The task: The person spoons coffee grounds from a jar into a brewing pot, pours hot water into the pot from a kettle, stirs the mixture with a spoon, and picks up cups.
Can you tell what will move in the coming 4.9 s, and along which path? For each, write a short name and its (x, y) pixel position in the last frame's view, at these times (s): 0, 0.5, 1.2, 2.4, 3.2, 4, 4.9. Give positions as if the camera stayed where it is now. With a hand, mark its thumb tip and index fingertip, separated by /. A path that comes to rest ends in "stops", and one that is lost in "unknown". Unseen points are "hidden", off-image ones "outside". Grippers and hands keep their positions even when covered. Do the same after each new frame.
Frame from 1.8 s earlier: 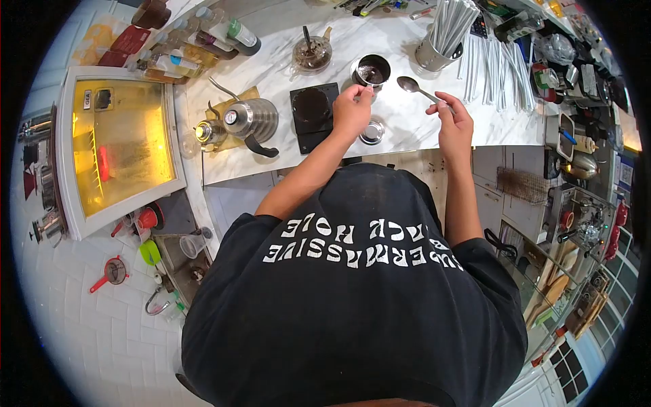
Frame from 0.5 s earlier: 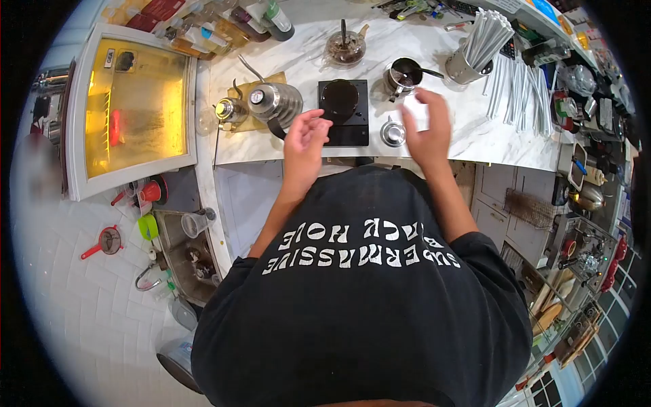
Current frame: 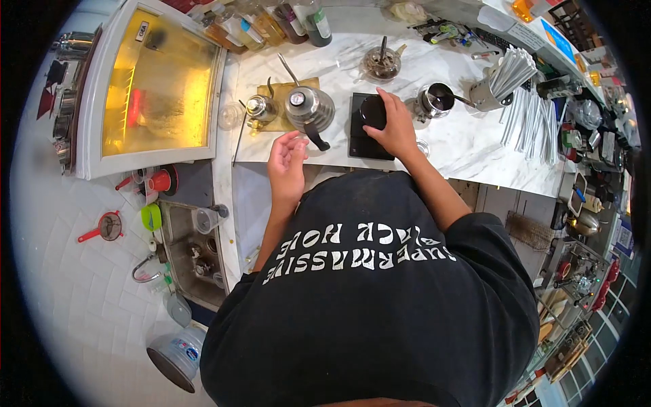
dark ribbed cup of coffee: (374, 112) (378, 105) (305, 5) outside outside stops
left hand: (300, 143)/(297, 132) (274, 128)/(272, 117) (232, 119)/(233, 112) (228, 100)/(229, 97) (230, 103)/(231, 99) (219, 105)/(221, 99) (271, 117)/(272, 110)
right hand: (368, 128)/(380, 89) (363, 118)/(383, 80) (276, 23)/outside outside outside outside (377, 152)/(382, 140)

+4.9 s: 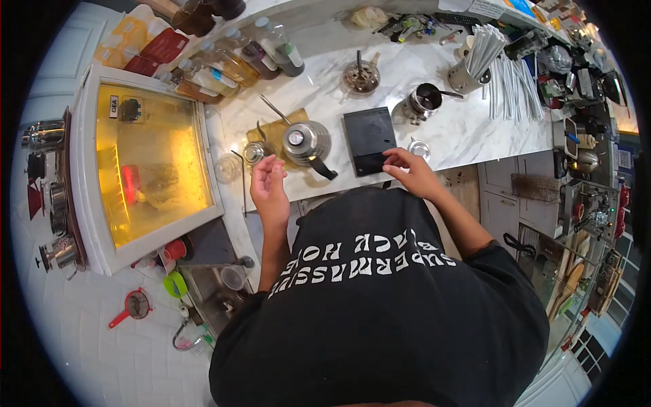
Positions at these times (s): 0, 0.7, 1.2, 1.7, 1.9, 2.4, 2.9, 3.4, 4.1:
large steel gooseneck kettle: (306, 142) (306, 142) (306, 142) (306, 142) (305, 141) (291, 136) stops
left hand: (278, 165)/(275, 157) (376, 163)/(365, 157) (340, 190)/(333, 186) (256, 186)/(242, 182) (250, 184)/(237, 180) (249, 190)/(238, 183) (256, 196)/(247, 189) (277, 206)/(268, 199) (328, 242)/(318, 235)
right hand: (386, 168)/(386, 155) (423, 158)/(421, 139) (409, 171)/(408, 153) (311, 168)/(317, 167) (309, 158)/(317, 170) (295, 151)/(304, 164) (296, 153)/(305, 166) (345, 145)/(346, 152) (382, 174)/(389, 153)

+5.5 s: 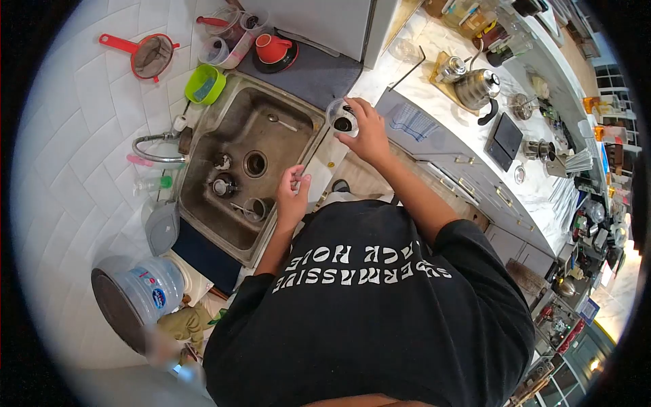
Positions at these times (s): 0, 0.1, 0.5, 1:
clear plastic cup: (343, 118) (347, 117) (418, 140) (506, 171)
left hand: (308, 177)/(303, 169) (308, 175)/(303, 166) (343, 165)/(337, 155) (445, 167)/(440, 157)
right hand: (339, 137)/(348, 100) (344, 135)/(352, 99) (412, 155)/(431, 126) (501, 179)/(521, 167)

